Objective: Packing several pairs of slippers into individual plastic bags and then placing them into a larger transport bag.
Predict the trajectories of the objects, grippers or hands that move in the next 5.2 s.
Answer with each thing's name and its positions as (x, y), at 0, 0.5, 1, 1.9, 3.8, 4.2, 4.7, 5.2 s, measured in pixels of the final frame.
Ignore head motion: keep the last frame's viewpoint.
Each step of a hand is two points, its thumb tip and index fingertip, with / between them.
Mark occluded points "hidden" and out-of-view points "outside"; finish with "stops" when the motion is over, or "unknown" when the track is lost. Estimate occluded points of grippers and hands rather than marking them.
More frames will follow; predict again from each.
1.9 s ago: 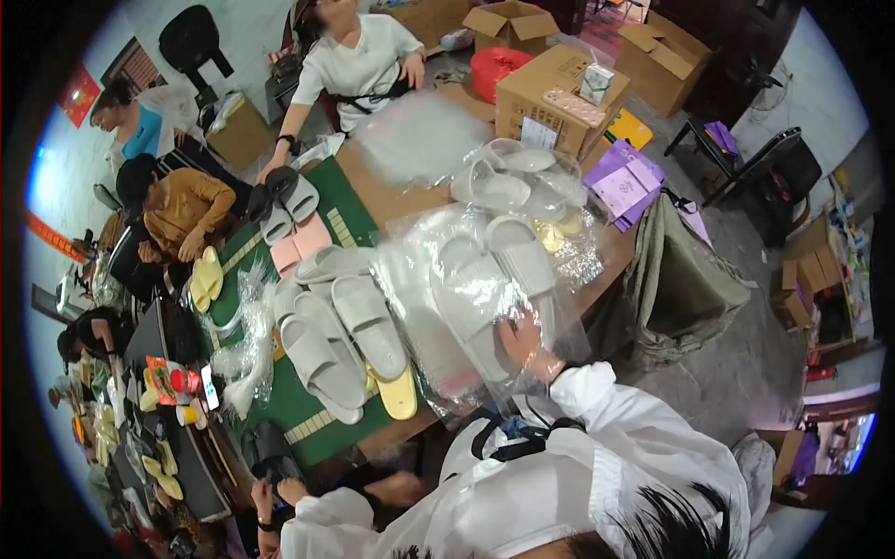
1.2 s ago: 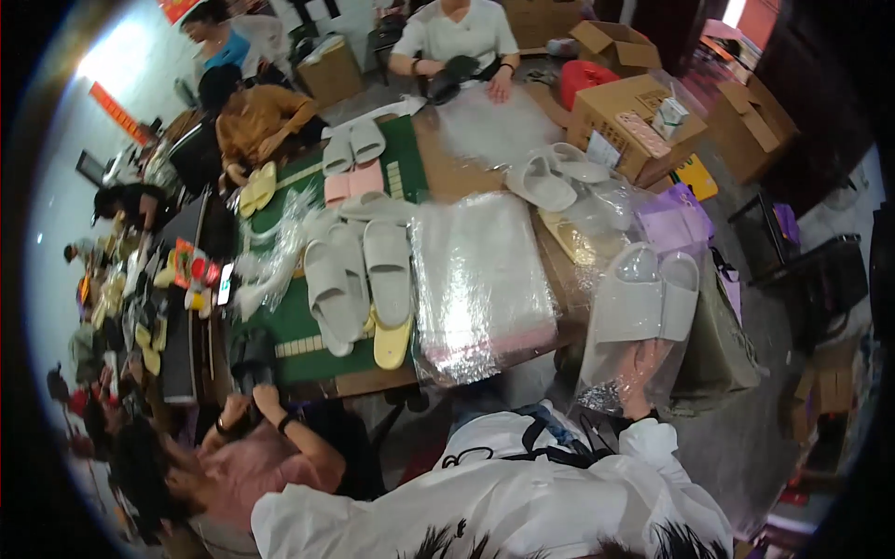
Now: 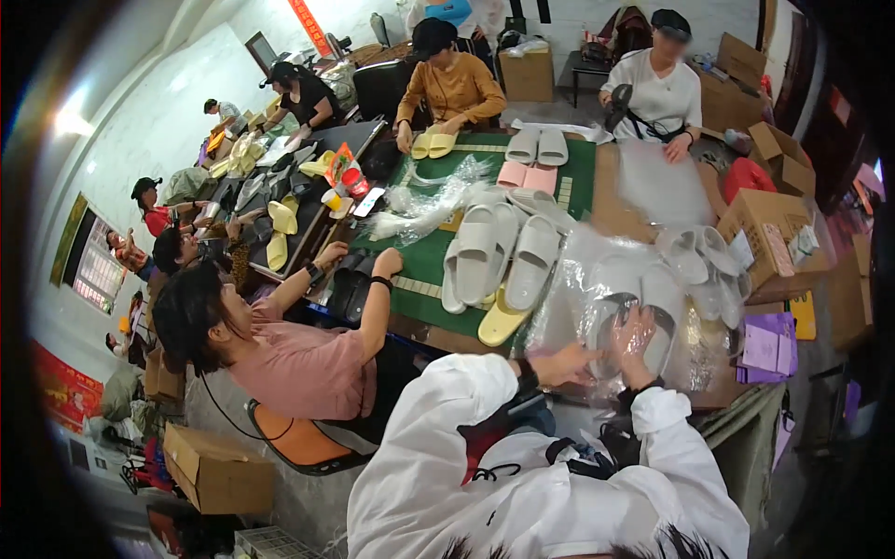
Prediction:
light gray slippers in clear bag: (629, 307) (598, 306) (605, 317) (560, 238) (752, 410) (732, 530) (729, 480) hidden
large green woven sack: (741, 447) (741, 447) (741, 447) (741, 447) (741, 447) (738, 472) (732, 459) (748, 456)
left hand: (605, 354)/(601, 349) (575, 362)/(582, 358) (575, 330)/(586, 325) (383, 239)/(382, 240) (689, 436)/(687, 438) (669, 470)/(682, 464) (651, 456)/(657, 449) (652, 464)/(648, 461)
right hand: (618, 318)/(636, 301) (611, 358)/(622, 350) (590, 351)/(591, 315) (605, 278)/(595, 250) (749, 453)/(766, 454) outside (720, 510)/(733, 496) (714, 396)/(725, 387)

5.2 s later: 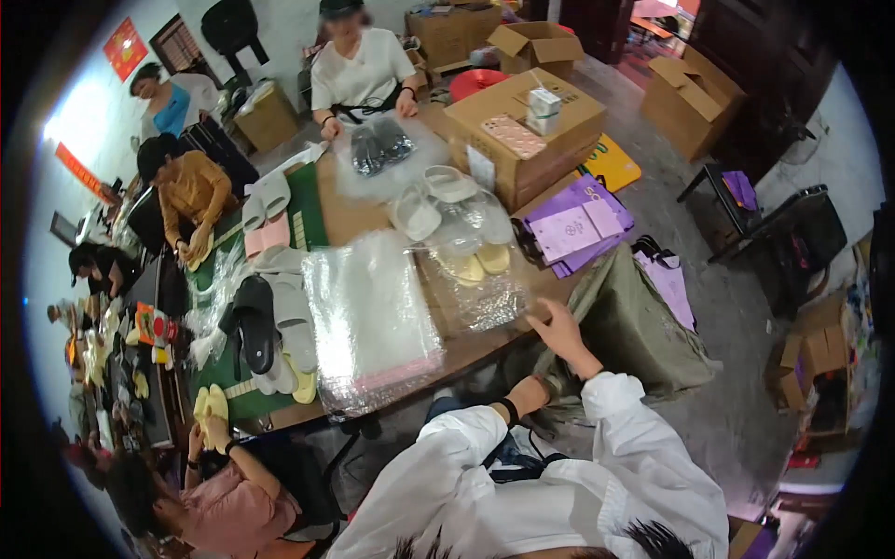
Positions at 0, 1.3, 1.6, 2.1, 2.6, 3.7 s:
light gray slippers in clear bag: (445, 210) (561, 324) (609, 388) hidden hidden hidden
yellow slippers in clear bag: (475, 263) (475, 263) (475, 263) (475, 263) (457, 258) (564, 379)
large green woven sack: (629, 335) (652, 334) (619, 351) (628, 340) (628, 335) (613, 332)
left hand: (536, 401)/(532, 400) (527, 384)/(536, 377) (526, 405)/(532, 405) (521, 402)/(519, 398) (525, 396)/(533, 390) (529, 406)/(525, 407)
right hand: (532, 318)/(541, 300) (623, 403)/(618, 403) (631, 422)/(625, 423) (519, 294)/(538, 286) (512, 286)/(505, 286) (590, 356)/(583, 354)

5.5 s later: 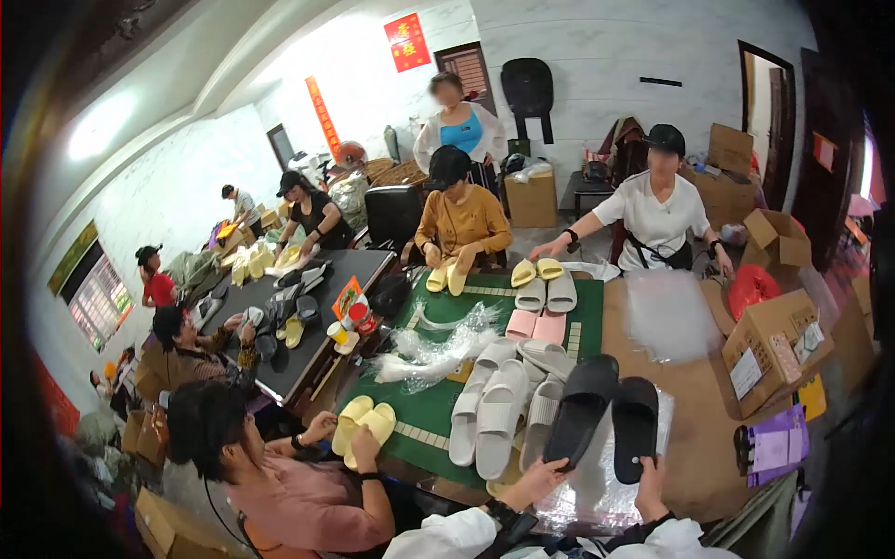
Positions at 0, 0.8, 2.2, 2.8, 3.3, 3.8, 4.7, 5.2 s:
pair of black slippers: (606, 416) (630, 446) (666, 471) (657, 470) (650, 506) (653, 506) (656, 493) (647, 475)
clear plastic bag: (615, 468) (596, 452) (601, 447) (597, 452) (612, 444) (610, 446) (616, 446) (626, 446)
left hand: (564, 461)/(567, 452) (600, 506)/(594, 496) (587, 503)/(601, 486) (598, 486)/(587, 486) (607, 466)/(610, 461) (608, 459)/(605, 459) (624, 475)/(635, 462) (648, 492)/(665, 478)
right hand: (643, 459)/(642, 455) (650, 480)/(653, 473) (665, 488)/(675, 480) (671, 490)/(676, 476) (672, 506)/(670, 503) (671, 505)/(671, 502) (649, 500)/(653, 499) (650, 485)/(653, 481)

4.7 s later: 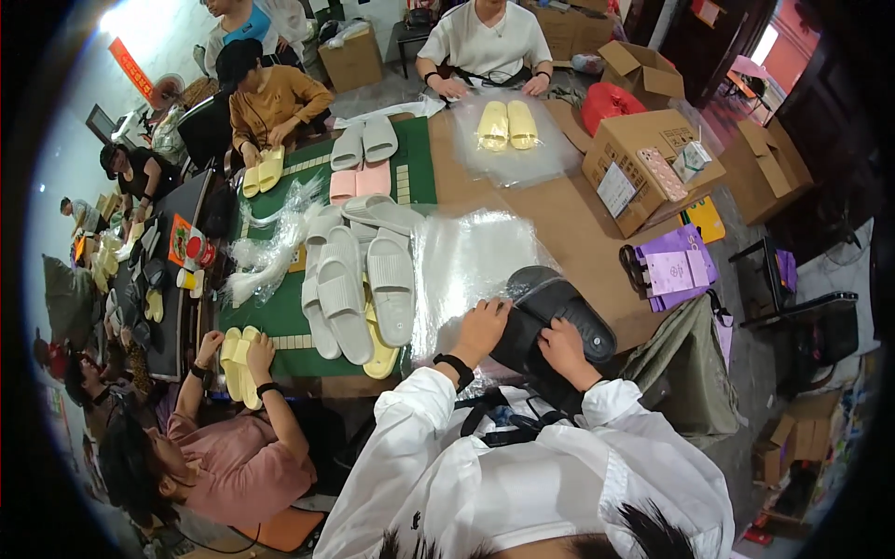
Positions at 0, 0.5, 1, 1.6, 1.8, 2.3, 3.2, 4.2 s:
pair of black slippers: (548, 328) (532, 311) (508, 272) (553, 251) (561, 210) (575, 234) stops
pair of light gray slippers: (389, 286) (389, 286) (389, 286) (389, 286) (389, 286) (385, 289) (510, 301) (524, 278)
clear plastic bag: (482, 286) (493, 285) (500, 283) (543, 254) (562, 216) (579, 246) stops
left hand: (500, 318)/(508, 301) (532, 335)/(546, 316) (553, 328)/(565, 310) (513, 319)/(511, 291) (414, 313)/(377, 308) (382, 302)/(363, 306) (484, 358)/(477, 358) (470, 375)/(480, 354)
right hand: (541, 341)/(544, 338) (535, 324)/(537, 318) (522, 300)/(516, 275) (587, 217)/(580, 224) (597, 203)/(591, 205) (585, 289)/(604, 281) (540, 310)/(547, 287) (528, 301)/(532, 293)

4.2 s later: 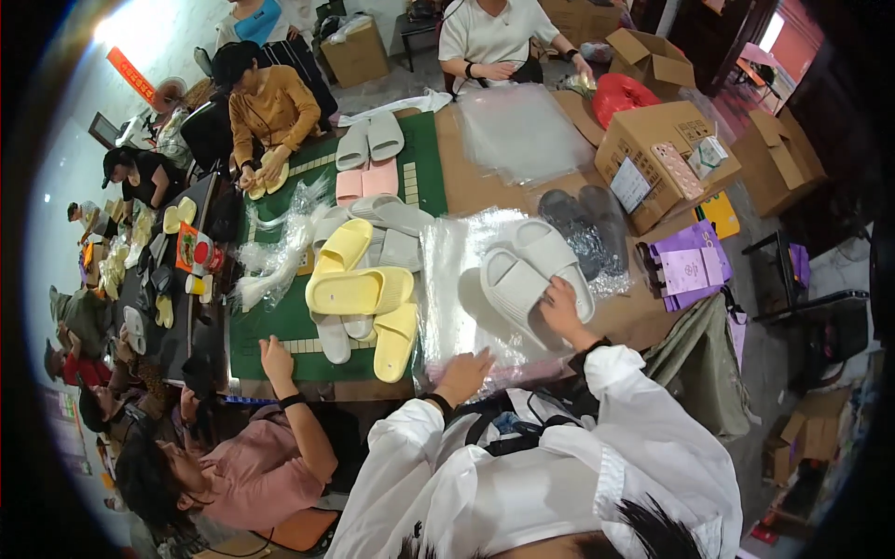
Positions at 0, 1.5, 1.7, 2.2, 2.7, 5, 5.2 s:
pair of light gray slippers: (536, 279) (534, 294) (531, 276) (514, 277) (496, 288) (612, 228) (601, 232)
clear plastic bag: (482, 296) (502, 287) (507, 279) (506, 284) (495, 294) (612, 239) (602, 244)
left hand: (482, 377)/(491, 355) (531, 349)/(547, 333) (527, 360)/(545, 346) (486, 349)/(480, 325) (495, 318)/(504, 314) (395, 283)/(346, 270) (391, 291)/(355, 270)
right hand: (540, 303)/(544, 294) (530, 318)/(536, 309) (522, 303)/(530, 298) (508, 289)/(518, 273) (540, 333)/(535, 336) (624, 266)/(627, 258) (606, 266)/(601, 282)

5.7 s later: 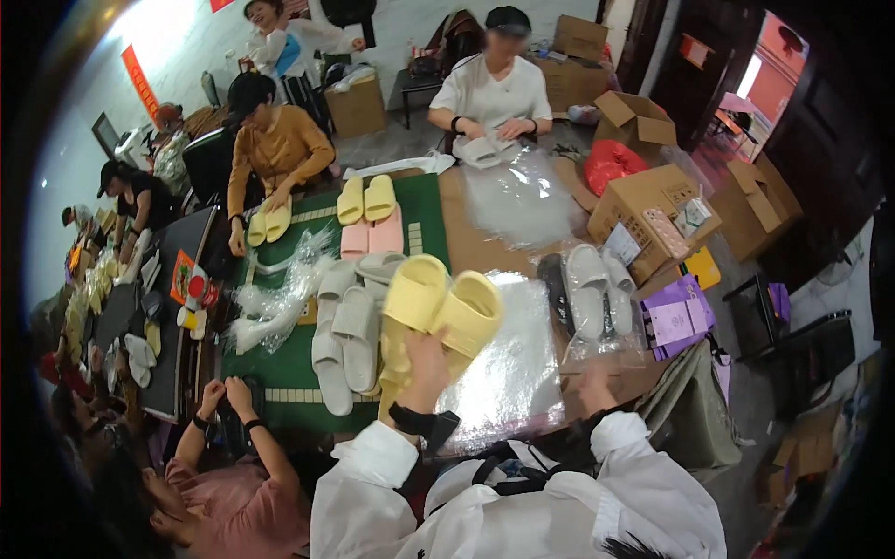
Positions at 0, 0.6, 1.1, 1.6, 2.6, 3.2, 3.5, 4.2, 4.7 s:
pair of yellow slippers: (441, 314) (482, 343) (496, 332) (494, 330) (519, 422) (520, 377) (514, 369) (561, 349) (544, 365)
clear plastic bag: (506, 363) (506, 363) (486, 356) (487, 356) (499, 351) (502, 364) (504, 358) (572, 360) (547, 372)
left hand: (448, 327)/(430, 313) (488, 359)/(493, 344) (484, 421)/(477, 411) (488, 430)/(494, 411) (476, 373)/(479, 362) (489, 431)/(512, 418) (475, 421)/(461, 391) (568, 395)/(560, 373) (569, 430)/(556, 400)
right hand: (589, 356)/(586, 359) (597, 392)/(599, 390) (494, 372)/(488, 366) (477, 342)/(483, 329) (528, 427)/(519, 415) (510, 402)/(516, 394) (496, 377)/(502, 367) (591, 385)/(562, 396) (538, 385)/(526, 382)

